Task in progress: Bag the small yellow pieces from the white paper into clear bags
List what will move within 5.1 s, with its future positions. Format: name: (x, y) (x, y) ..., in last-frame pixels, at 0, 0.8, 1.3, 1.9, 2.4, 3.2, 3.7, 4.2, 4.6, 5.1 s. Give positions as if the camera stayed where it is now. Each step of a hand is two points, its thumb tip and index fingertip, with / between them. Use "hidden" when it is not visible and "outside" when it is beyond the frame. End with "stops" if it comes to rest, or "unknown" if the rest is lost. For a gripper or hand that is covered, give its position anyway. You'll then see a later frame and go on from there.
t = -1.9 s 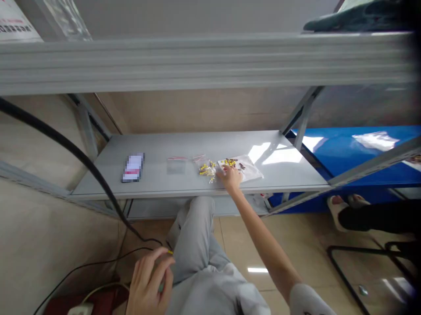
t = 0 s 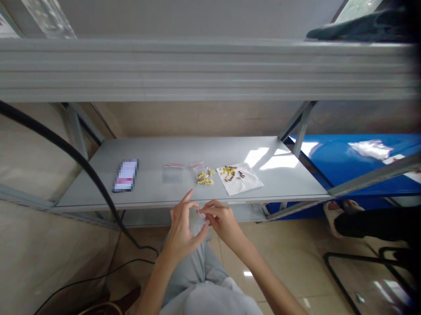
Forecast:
small clear zip bag: (196, 220) (185, 222) (180, 223) (183, 227) (189, 230) (175, 237) (173, 238) (190, 230) (188, 234) (174, 235)
left hand: (202, 221)/(200, 208) (191, 222)/(189, 204) (186, 215)/(179, 199) (193, 223)/(192, 206) (198, 224)/(200, 216) (174, 217)/(175, 218) (176, 216)/(177, 210) (196, 230)/(198, 228) (182, 221)/(187, 215) (179, 220)/(183, 215)
right hand: (207, 213)/(198, 217) (230, 178)/(225, 177) (230, 176)/(228, 178) (219, 178)/(221, 178) (190, 224)/(189, 223) (241, 172)/(240, 172) (230, 174)/(232, 174) (187, 234)/(187, 232) (211, 189)/(210, 190) (237, 179)/(234, 177)

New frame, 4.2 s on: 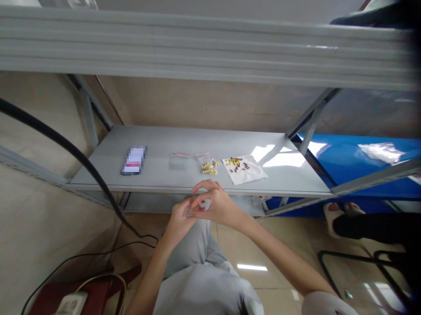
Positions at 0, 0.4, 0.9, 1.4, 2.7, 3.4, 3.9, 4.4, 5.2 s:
small clear zip bag: (194, 211) (193, 212) (180, 212) (178, 210) (187, 207) (178, 217) (193, 214) (189, 215) (196, 219)
left hand: (200, 212)/(201, 210) (189, 201)/(192, 197) (186, 199)/(189, 196) (192, 202)/(193, 199) (198, 198)/(196, 194) (183, 200)/(185, 194) (200, 211)/(203, 208) (201, 211)/(201, 208) (208, 217)/(209, 214)
right hand: (191, 214)/(192, 211) (217, 175)/(215, 176) (241, 170)/(238, 169) (229, 164)/(227, 166) (231, 163)/(231, 165) (228, 161)/(232, 164) (193, 215)/(193, 214) unknown

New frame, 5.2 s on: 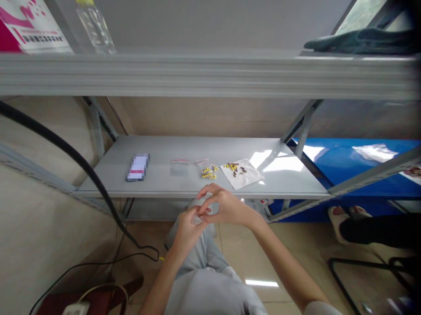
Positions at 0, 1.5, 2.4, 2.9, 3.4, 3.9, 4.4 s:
small clear zip bag: (197, 220) (202, 226) (205, 225) (206, 225) (206, 222) (205, 225) (206, 187)
left hand: (208, 218)/(209, 214) (197, 211)/(197, 218) (201, 215)/(201, 219) (198, 214)/(198, 220) (201, 212)/(202, 215) (202, 215)/(205, 220) (189, 208)/(182, 196)
right hand: (202, 218)/(201, 216) (210, 207)/(207, 209) (206, 211)/(206, 215) (211, 209)/(205, 212) (210, 208)/(207, 213) (204, 213)/(206, 217) (206, 187)/(206, 189)

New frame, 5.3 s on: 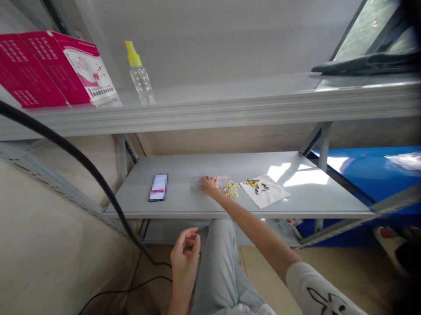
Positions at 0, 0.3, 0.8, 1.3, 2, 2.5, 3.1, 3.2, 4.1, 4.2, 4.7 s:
small clear zip bag: (199, 186) (199, 185) (199, 186) (208, 200) (218, 235) (238, 233) (268, 244) (273, 243) (270, 252) (266, 248) (265, 257)
left hand: (200, 235)/(196, 230) (201, 236)/(197, 232) (207, 243)/(205, 237) (205, 241)/(201, 241) (215, 232)/(216, 244) (234, 236)/(234, 248) (261, 247)/(259, 266) (268, 251)/(263, 272) (268, 262)/(263, 277) (264, 259)/(261, 276) (262, 262)/(260, 280)
right hand: (201, 187)/(202, 178) (202, 189)/(205, 175) (202, 190)/(202, 180) (208, 199)/(206, 197) (223, 240)/(217, 238) (240, 246)/(232, 236) (267, 255)/(258, 262) (272, 261)/(266, 272) (262, 264)/(262, 274) (259, 264)/(259, 273) (259, 268)/(255, 274)

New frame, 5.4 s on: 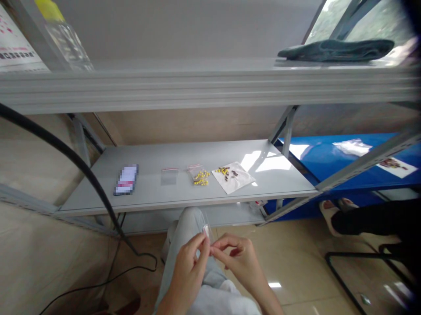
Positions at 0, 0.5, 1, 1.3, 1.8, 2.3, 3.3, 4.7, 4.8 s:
small clear zip bag: (207, 237) (207, 211) (196, 190) (195, 192) (190, 199) (196, 200) (195, 197) (198, 199) (199, 201)
left hand: (210, 240)/(212, 251) (211, 214)/(208, 227) (197, 181)/(201, 189) (193, 184)/(194, 194) (191, 187)/(191, 198) (197, 188)/(194, 202) (195, 189)/(197, 199) (195, 196)/(195, 204) (195, 197)/(195, 205)
right hand: (208, 249)/(209, 253) (207, 221)/(206, 223) (196, 187)/(198, 182) (194, 189)/(196, 180) (191, 195)/(188, 199) (192, 198)/(191, 203) (197, 196)/(195, 192) (203, 194)/(201, 192) (203, 197)/(198, 195)

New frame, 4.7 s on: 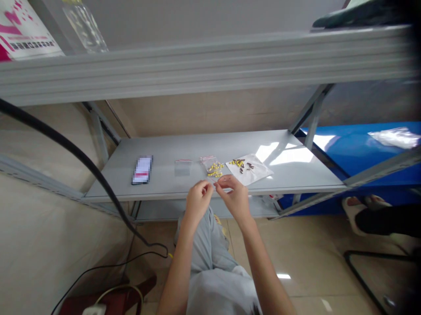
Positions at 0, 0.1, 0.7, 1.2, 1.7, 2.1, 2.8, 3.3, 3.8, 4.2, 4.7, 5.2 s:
small clear zip bag: (214, 189) (215, 191) (212, 197) (219, 195) (198, 185) (198, 185) (203, 185) (200, 187) (204, 190) (211, 191) (201, 190) (201, 189)
left hand: (211, 187)/(211, 194) (211, 187)/(211, 195) (214, 198)/(213, 205) (223, 203)/(228, 186) (208, 184)/(204, 181) (207, 184)/(204, 181) (212, 181)/(208, 181) (208, 178)/(208, 182) (216, 184)/(214, 184) (218, 189)/(219, 187) (201, 173)/(202, 175) (201, 173)/(204, 177)
right hand: (219, 185)/(217, 183) (219, 187)/(214, 185) (217, 198)/(209, 197) (220, 194)/(215, 198) (232, 162)/(230, 162) (231, 162)/(230, 163) (223, 171)/(221, 170) (236, 164)/(235, 164) (233, 163)/(234, 164) (214, 189)/(212, 186) (239, 174)/(240, 171) (233, 182)/(233, 178)

